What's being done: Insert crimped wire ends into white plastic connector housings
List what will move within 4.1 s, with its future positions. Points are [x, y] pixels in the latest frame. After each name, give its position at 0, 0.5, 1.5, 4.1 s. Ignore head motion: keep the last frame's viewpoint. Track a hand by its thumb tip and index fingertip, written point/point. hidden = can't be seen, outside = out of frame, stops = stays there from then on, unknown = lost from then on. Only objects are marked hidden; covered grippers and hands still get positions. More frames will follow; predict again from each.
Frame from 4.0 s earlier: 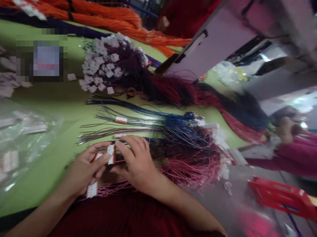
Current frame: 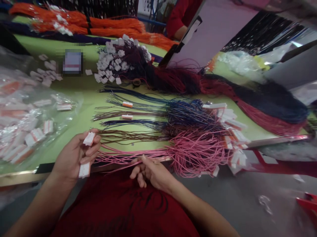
handful of white connector housings: [87, 153] [85, 160] hidden [105, 162]
bundle of pink wires: [186, 151] [182, 146] [181, 145] [183, 152]
right hand: [142, 153]/[133, 163] [132, 157]/[129, 173] [157, 156]/[158, 159] [154, 186]/[148, 184]

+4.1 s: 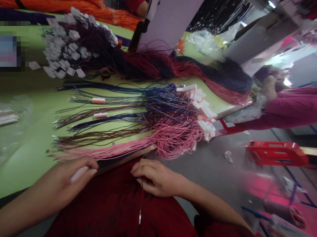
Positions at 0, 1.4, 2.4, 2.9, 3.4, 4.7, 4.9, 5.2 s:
handful of white connector housings: [79, 174] [140, 162] [144, 151] [148, 140] [148, 132] hidden hidden hidden
bundle of pink wires: [162, 139] [168, 137] [169, 132] [169, 134] [172, 133] stops
single brown crimped wire: [142, 196] [128, 183] [117, 181] hidden hidden hidden hidden hidden
left hand: [94, 169]/[95, 169] [157, 149]/[158, 139] [155, 152]/[159, 153] [157, 140]/[162, 133] [157, 133]/[160, 127] [159, 131]/[156, 125] stops
right hand: [139, 180]/[133, 180] [175, 128]/[177, 142] [166, 137]/[162, 133] [171, 139]/[168, 139] [177, 145]/[175, 145] [175, 142]/[171, 142] [170, 138]/[166, 135] [171, 135]/[167, 134]

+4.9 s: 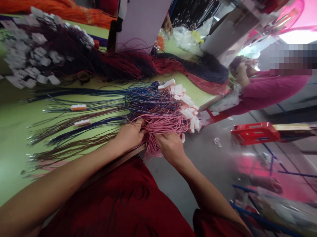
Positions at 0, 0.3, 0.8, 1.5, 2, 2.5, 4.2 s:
left hand: [144, 130]/[143, 122] [144, 130]/[143, 122] [143, 129]/[143, 123] [150, 129]/[142, 124] [147, 126]/[141, 124] [148, 128]/[142, 124] [141, 147]/[151, 133]
right hand: [156, 135]/[153, 133] [157, 133]/[153, 132] [159, 139]/[156, 142] [158, 137]/[161, 142] [187, 136]/[178, 139] [215, 134]/[195, 146] unknown

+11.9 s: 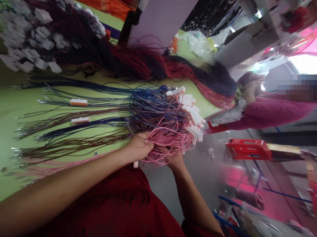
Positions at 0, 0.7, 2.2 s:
handful of white connector housings: [136, 164] [138, 160] [134, 153]
left hand: [154, 146]/[159, 140] [156, 140]/[152, 140] [147, 135]/[137, 142]
right hand: [157, 141]/[154, 138] [158, 149]/[154, 144] [168, 147]/[164, 143]

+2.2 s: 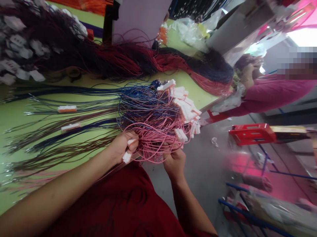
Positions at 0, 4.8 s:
left hand: [140, 133]/[130, 142] [147, 132]/[145, 130]
right hand: [163, 143]/[158, 139] [155, 139]/[153, 139]

